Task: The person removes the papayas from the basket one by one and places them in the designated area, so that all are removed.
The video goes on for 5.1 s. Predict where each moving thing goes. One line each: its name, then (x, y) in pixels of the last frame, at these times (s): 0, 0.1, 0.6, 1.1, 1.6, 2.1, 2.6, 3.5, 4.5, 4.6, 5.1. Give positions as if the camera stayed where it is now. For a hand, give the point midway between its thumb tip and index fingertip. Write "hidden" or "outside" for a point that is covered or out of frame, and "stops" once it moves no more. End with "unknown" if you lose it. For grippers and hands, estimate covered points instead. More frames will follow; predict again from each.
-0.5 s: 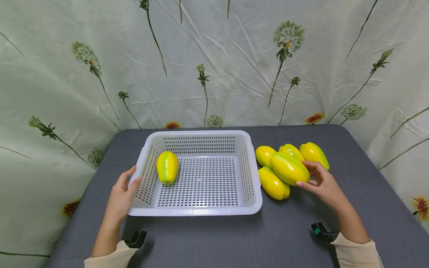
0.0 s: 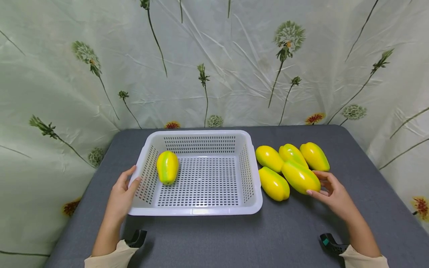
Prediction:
yellow-green papaya: (301, 177) (301, 180) (299, 186) stops
right hand: (310, 183) (311, 185) (308, 190) (308, 188) (312, 183) (300, 166) (274, 147) (206, 147) (173, 157) (171, 158) (161, 163)

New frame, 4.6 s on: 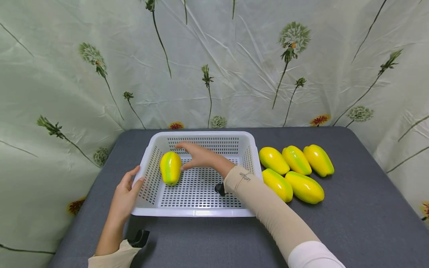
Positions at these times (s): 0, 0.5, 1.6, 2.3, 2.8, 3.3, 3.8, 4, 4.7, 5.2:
yellow-green papaya: (171, 168) (170, 168) (170, 173) (174, 163) (178, 158) (188, 148) (206, 141) (218, 138) (262, 141) (289, 152)
right hand: (174, 159) (165, 164) (168, 170) (173, 160) (178, 154) (189, 144) (209, 138) (222, 136) (268, 140) (298, 154)

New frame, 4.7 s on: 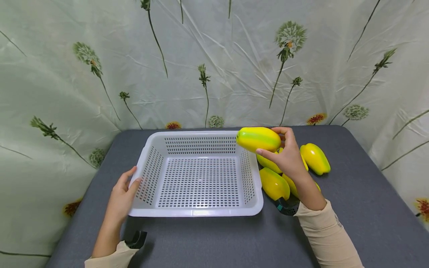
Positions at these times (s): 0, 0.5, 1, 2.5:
yellow-green papaya: (259, 140) (286, 151) (315, 166) (328, 184)
right hand: (265, 139) (295, 153) (323, 168) (339, 183)

